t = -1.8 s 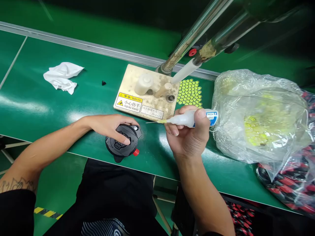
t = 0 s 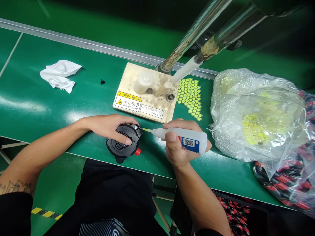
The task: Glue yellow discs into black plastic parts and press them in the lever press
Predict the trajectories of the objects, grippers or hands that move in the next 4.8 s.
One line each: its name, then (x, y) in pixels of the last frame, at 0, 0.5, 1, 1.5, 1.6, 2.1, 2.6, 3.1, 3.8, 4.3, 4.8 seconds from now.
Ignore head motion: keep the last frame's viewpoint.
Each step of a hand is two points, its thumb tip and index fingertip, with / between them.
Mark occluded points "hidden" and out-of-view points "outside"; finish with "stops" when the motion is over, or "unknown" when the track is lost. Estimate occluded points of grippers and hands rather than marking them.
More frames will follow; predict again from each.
white glue bottle with blue label: (183, 139) (188, 127) (184, 127) (183, 127) (183, 127) (193, 121) (192, 121) (191, 127) (185, 138) (188, 139) (179, 138)
left hand: (131, 144)/(139, 131) (131, 144)/(139, 130) (132, 143)/(139, 130) (133, 143)/(138, 130) (133, 143)/(139, 130) (132, 143)/(138, 131) (133, 143)/(138, 131) (131, 145)/(135, 133) (130, 144)/(133, 134) (129, 141)/(132, 131) (128, 140)/(131, 130)
right hand: (164, 132)/(163, 127) (178, 119)/(168, 120) (174, 120)/(164, 121) (172, 119)/(163, 121) (172, 119)/(164, 121) (195, 109)/(178, 117) (190, 110)/(176, 118) (182, 118)/(171, 122) (166, 129)/(162, 127) (166, 133)/(163, 128) (157, 131)/(159, 128)

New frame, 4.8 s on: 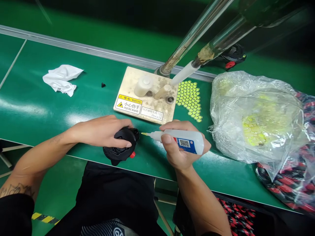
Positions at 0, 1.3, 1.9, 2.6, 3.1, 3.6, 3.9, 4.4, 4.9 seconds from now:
black plastic part with red button: (120, 146) (126, 142) (119, 137) (122, 140) (121, 142) stops
white glue bottle with blue label: (180, 140) (196, 140) (203, 151) stops
white wiping cloth: (62, 79) (62, 79) (67, 75) (128, 150) (134, 144) (136, 141) stops
left hand: (129, 143)/(132, 133) (133, 143)/(134, 134) (72, 79)/(71, 71) (124, 139)/(132, 142) (133, 142)/(138, 138) stops
right hand: (158, 133)/(159, 130) (186, 140)/(190, 128) (195, 152)/(217, 142) (144, 163)/(144, 159) (140, 145)/(143, 125) (138, 143)/(134, 129) stops

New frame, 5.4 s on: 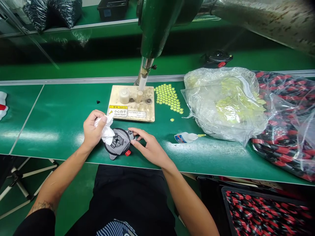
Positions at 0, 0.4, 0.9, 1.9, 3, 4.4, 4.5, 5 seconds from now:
black plastic part with red button: (119, 142) (120, 142) (120, 143) (120, 143) (118, 141) (125, 146) (125, 145) (121, 141)
white wiping cloth: (106, 129) (110, 130) (113, 136) (116, 132) (75, 125) (77, 118) stops
left hand: (107, 117)/(104, 121) (113, 121)/(114, 117) (123, 130)/(125, 130) (123, 136)/(127, 135) (94, 112)/(93, 113) (122, 135)/(125, 135) (122, 134)/(125, 134) (119, 140)/(125, 131)
right hand: (131, 140)/(127, 130) (131, 140)/(127, 129) (131, 140)/(127, 129) (131, 140)/(127, 129) (131, 140)/(127, 129) (139, 108)/(141, 102) (138, 108)/(140, 104) (139, 109)/(137, 110)

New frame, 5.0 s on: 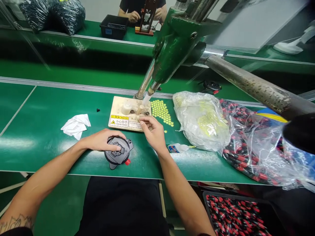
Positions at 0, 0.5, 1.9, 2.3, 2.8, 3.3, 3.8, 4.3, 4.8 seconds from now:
small yellow disc: (165, 131) hidden (128, 140) stops
right hand: (141, 121)/(138, 121) (152, 141)/(156, 130) (130, 141)/(128, 143) (133, 142)/(128, 144) (131, 142)/(128, 143) (129, 141)/(129, 140) stops

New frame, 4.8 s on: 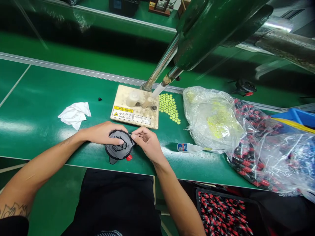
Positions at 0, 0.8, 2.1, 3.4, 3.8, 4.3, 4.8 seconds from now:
black plastic part with red button: (119, 146) (119, 146) (121, 146) (137, 94) stops
small yellow disc: (131, 135) (132, 137) (136, 141) hidden hidden hidden hidden
metal press lever with black knob: (293, 50) (293, 50) (293, 50) (293, 50) (223, 100) (254, 96) (228, 100)
left hand: (123, 143)/(128, 136) (123, 143)/(128, 137) (121, 148)/(112, 124) (142, 100)/(139, 81) stops
right hand: (131, 135)/(133, 136) (136, 129)/(134, 136) (144, 151)/(140, 153) unknown

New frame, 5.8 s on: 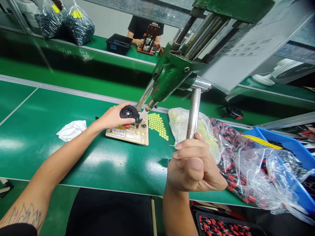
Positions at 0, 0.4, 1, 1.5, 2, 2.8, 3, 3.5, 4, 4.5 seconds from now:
right hand: (191, 154)/(176, 165) (192, 155)/(176, 166) (189, 157)/(177, 166) (193, 157)/(176, 166) (194, 158)/(176, 166) (193, 159)/(175, 165) (194, 159)/(176, 166) (192, 158)/(176, 165) (195, 159)/(176, 166) (195, 159)/(176, 166)

